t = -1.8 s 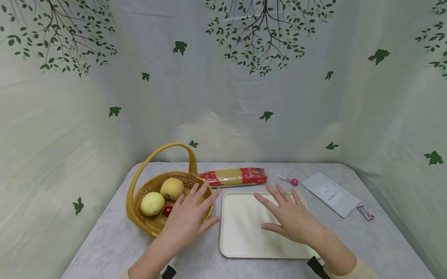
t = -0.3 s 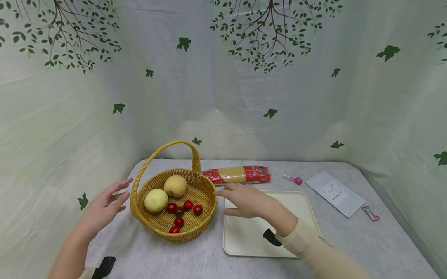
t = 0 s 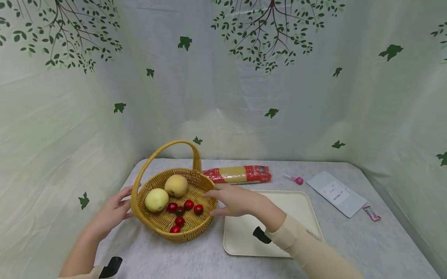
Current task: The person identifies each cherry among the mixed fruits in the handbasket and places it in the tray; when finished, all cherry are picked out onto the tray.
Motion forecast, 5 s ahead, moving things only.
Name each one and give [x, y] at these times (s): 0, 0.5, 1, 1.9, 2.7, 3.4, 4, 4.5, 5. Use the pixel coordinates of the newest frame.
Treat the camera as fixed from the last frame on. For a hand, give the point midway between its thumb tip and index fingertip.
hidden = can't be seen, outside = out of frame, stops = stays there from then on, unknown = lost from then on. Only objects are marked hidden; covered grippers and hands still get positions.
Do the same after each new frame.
red cherry: [189, 205] [189, 205] [189, 205] hidden [184, 204] [191, 195] [210, 192] [230, 194] [241, 198]
right hand: [200, 205] [190, 204] [179, 200] [174, 208] [178, 211] [182, 200] [201, 196] [221, 197] [232, 199]

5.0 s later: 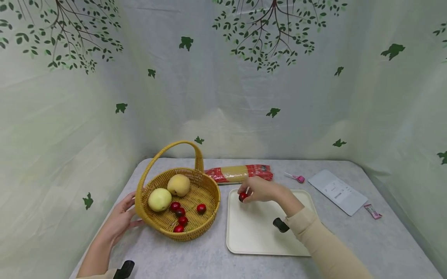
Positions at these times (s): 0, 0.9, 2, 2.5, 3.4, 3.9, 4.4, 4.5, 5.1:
red cherry: [243, 197] [236, 200] stops
right hand: [234, 199] [228, 201] [227, 201] [224, 191] [193, 197] [187, 204] [188, 208] stops

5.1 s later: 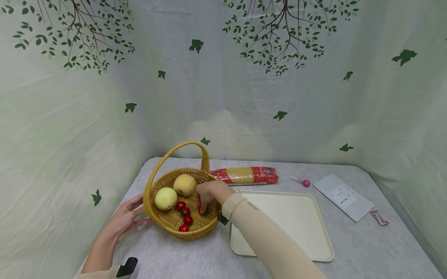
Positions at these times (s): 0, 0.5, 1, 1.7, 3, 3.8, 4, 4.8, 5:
red cherry: [200, 208] [200, 208] [203, 206] [208, 202] [223, 197] [242, 193] [248, 193] [252, 200] [252, 201]
right hand: [195, 210] [195, 210] [198, 208] [202, 203] [217, 199] [235, 196] [241, 196] [245, 201] [246, 202]

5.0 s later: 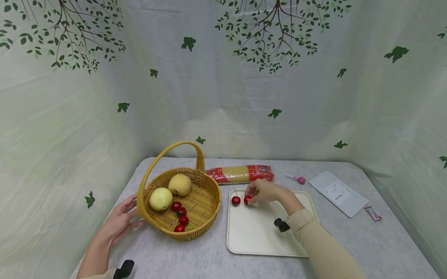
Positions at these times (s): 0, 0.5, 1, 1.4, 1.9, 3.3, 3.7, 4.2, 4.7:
right hand: [241, 200] [241, 201] [240, 196] [230, 191] [205, 189] [170, 205] [169, 207] [171, 207] [175, 209]

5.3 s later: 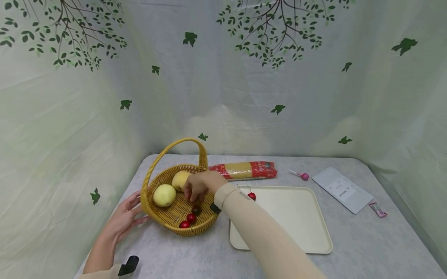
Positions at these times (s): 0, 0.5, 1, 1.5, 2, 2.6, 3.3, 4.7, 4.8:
red cherry: [192, 198] [197, 191] [207, 184] [228, 182] [250, 186] [264, 193] [265, 198] hidden hidden
right hand: [183, 199] [190, 195] [198, 185] [220, 184] [243, 186] [257, 192] [257, 197] [211, 181] [204, 183]

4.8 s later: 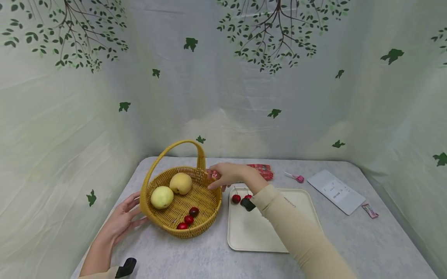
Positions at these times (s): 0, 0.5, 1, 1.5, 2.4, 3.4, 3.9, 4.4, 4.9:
dark red cherry: [193, 212] [193, 212] [193, 212] [192, 211] [190, 210] [195, 196] [208, 190] [228, 183] [251, 182]
right hand: [202, 184] [179, 195] [182, 205] [182, 210] [180, 210] [186, 200] [200, 192] [221, 187] [243, 185]

